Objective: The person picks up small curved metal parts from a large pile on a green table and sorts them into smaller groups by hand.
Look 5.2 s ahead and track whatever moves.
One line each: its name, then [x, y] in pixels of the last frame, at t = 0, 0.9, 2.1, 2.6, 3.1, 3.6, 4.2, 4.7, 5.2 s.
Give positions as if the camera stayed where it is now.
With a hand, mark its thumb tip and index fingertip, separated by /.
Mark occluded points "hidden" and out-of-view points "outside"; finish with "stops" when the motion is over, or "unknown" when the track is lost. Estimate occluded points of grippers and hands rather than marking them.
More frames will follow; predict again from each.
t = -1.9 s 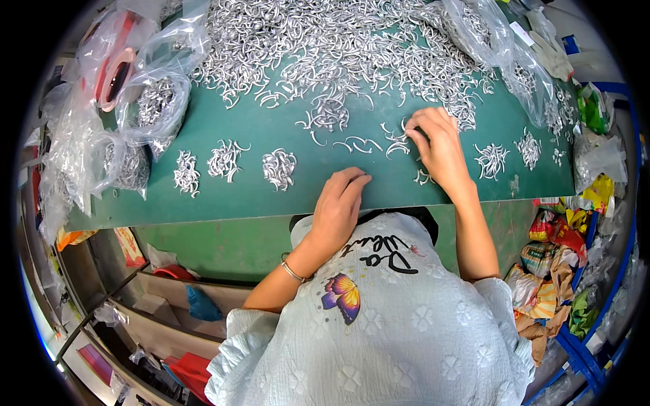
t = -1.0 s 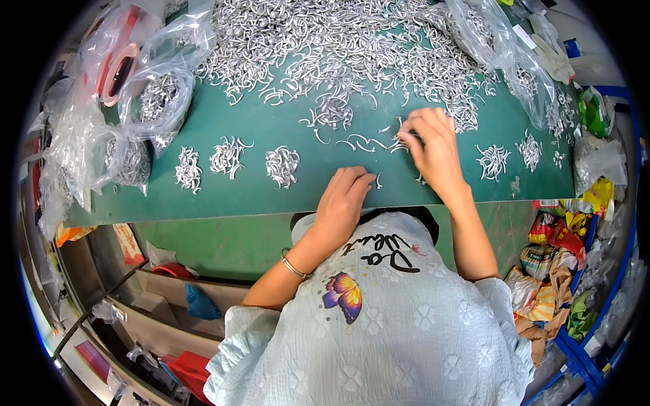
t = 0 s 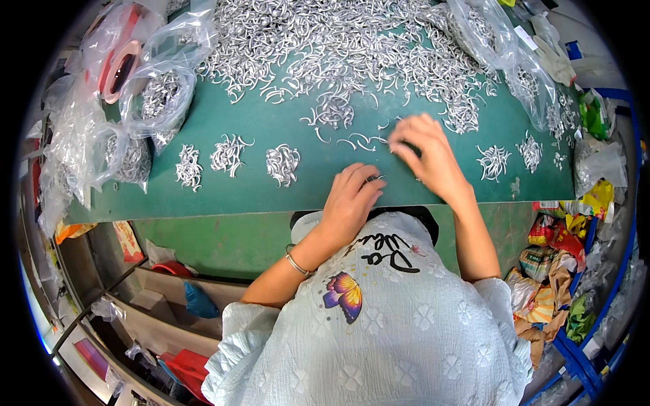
clump of curved silver metal parts: [333, 112] [333, 112] [347, 115] [385, 126] [421, 107] [414, 109] [405, 111] [405, 111] hidden
left hand: [377, 193]/[384, 178] [377, 193]/[384, 175] [313, 173]/[315, 161] [317, 135]/[320, 119] [335, 139]/[340, 129] [341, 147]/[347, 136] [347, 139]/[352, 120] [364, 172]/[365, 151] [375, 182]/[375, 174]
right hand: [391, 146]/[393, 141] [395, 179]/[392, 158] [349, 133]/[341, 121] [397, 119]/[400, 91] [424, 96]/[420, 87] [376, 136]/[378, 124] [395, 145]/[398, 135] [386, 158]/[389, 151] [406, 108]/[408, 102]

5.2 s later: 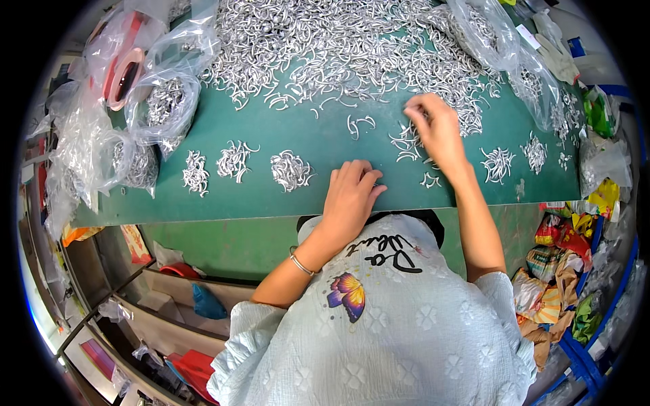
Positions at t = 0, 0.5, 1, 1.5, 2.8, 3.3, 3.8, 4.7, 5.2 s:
left hand: [379, 186]/[379, 178] [372, 193]/[375, 180] [360, 170]/[363, 158] [371, 183]/[363, 155] [331, 176]/[333, 162] [366, 183]/[370, 159] [369, 185]/[373, 176] [366, 189]/[378, 174] [373, 191]/[379, 175]
right hand: [409, 111]/[410, 105] [396, 123]/[400, 117] [388, 102]/[391, 100] [391, 147]/[390, 141] [404, 127]/[405, 122] [380, 164]/[381, 154] [418, 143]/[430, 117] [421, 134]/[421, 129] [400, 140]/[395, 135]

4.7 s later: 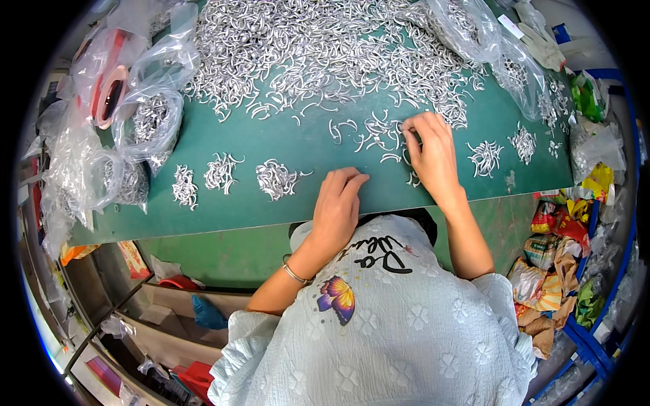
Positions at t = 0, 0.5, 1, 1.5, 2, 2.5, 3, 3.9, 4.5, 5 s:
small bunch of short metal parts: [413, 180] [413, 180] [413, 180] [413, 180] [413, 180] [413, 180] [413, 180] [413, 180] [433, 180] hidden
left hand: [354, 191]/[365, 176] [361, 193]/[365, 176] [360, 192]/[362, 176] [364, 197]/[365, 182] [361, 193]/[365, 182] [359, 194]/[362, 181] [386, 190]/[389, 176] [384, 168]/[394, 155] [390, 182]/[398, 181] [381, 199]/[401, 202]
right hand: [406, 132]/[405, 128] [385, 140]/[379, 136] [384, 116]/[384, 119] [356, 89]/[343, 57] [404, 107]/[406, 98] [383, 158]/[386, 155] [425, 169]/[428, 158] [401, 186]/[408, 166] [414, 190]/[423, 168] [388, 201]/[390, 190]

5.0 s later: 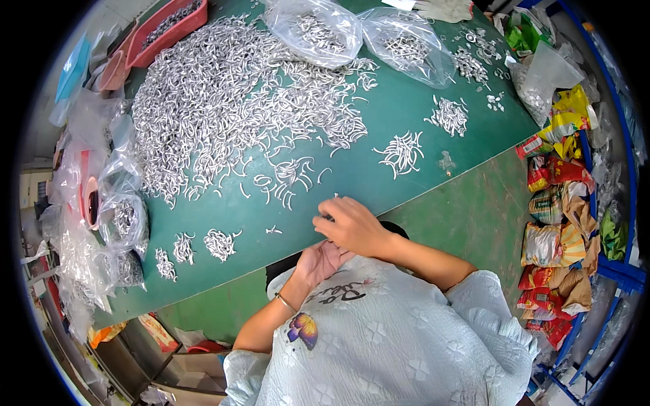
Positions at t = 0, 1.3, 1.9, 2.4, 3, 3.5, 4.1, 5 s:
small bunch of short metal parts: hidden [340, 243] [353, 255] [409, 195] [469, 122] [466, 110] hidden hidden
left hand: [328, 231]/[348, 227] [335, 214]/[362, 220] [360, 230]/[368, 249] [382, 177]/[390, 168] [315, 186]/[326, 176] [254, 191]/[260, 181] [299, 207]/[287, 179] [292, 233]/[289, 219]
right hand: [323, 233]/[320, 223] [340, 213]/[343, 205] [356, 228]/[359, 225] [375, 164]/[350, 164] [473, 107]/[468, 103] [473, 93]/[461, 88] [351, 163]/[348, 113] [302, 204]/[298, 160]

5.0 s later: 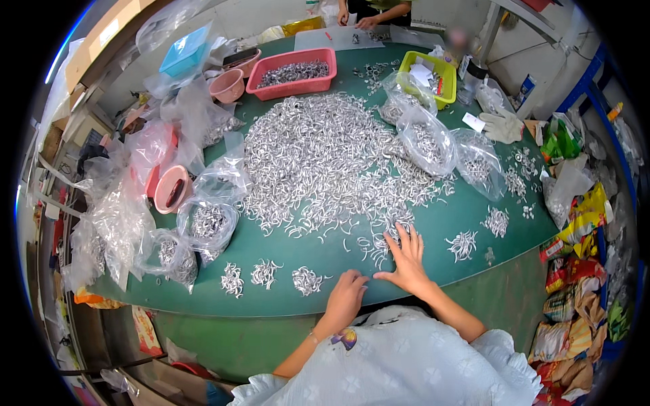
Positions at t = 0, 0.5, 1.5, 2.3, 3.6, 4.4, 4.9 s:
handful of curved silver metal parts: hidden hidden hidden [359, 245] [359, 245] [359, 245] [394, 230]
left hand: [364, 291]/[367, 280] [368, 295]/[374, 288] [367, 289]/[373, 281] [375, 285]/[383, 272] [376, 289]/[376, 281] [378, 293]/[381, 283] [379, 294]/[381, 285]
right hand: [377, 271]/[386, 236] [387, 232]/[387, 225] [380, 240]/[386, 237] [405, 247]/[404, 236] [385, 254]/[386, 247] [384, 244]/[383, 238] [395, 239]/[395, 230]

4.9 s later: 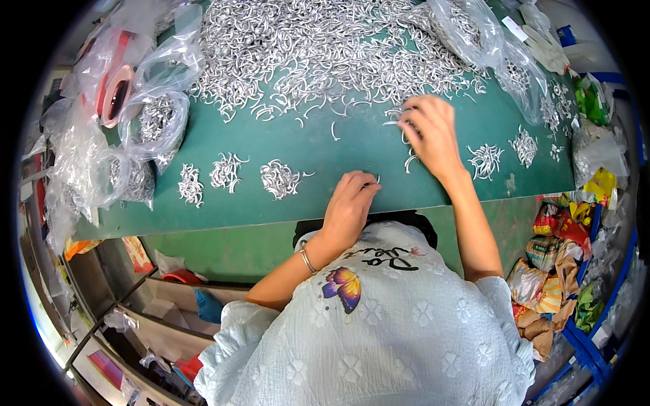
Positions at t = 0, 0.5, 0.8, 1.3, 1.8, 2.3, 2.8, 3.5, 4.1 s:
handful of curved silver metal parts: [402, 116] [387, 104] [364, 90] hidden hidden hidden hidden hidden hidden
left hand: [373, 197]/[378, 186] [357, 201]/[379, 182] [361, 196]/[376, 182] [371, 195]/[377, 175] [378, 197]/[384, 175] [372, 197]/[379, 182] [376, 193]/[378, 168] [370, 197]/[375, 187] [366, 196]/[374, 188]
right hand: [401, 128]/[403, 117] [377, 128]/[378, 114] [365, 85]/[363, 68] [423, 129]/[432, 127] [413, 123]/[422, 103] [412, 112]/[418, 107] [405, 130]/[408, 119] [382, 129]/[382, 109] [367, 109]/[364, 89]

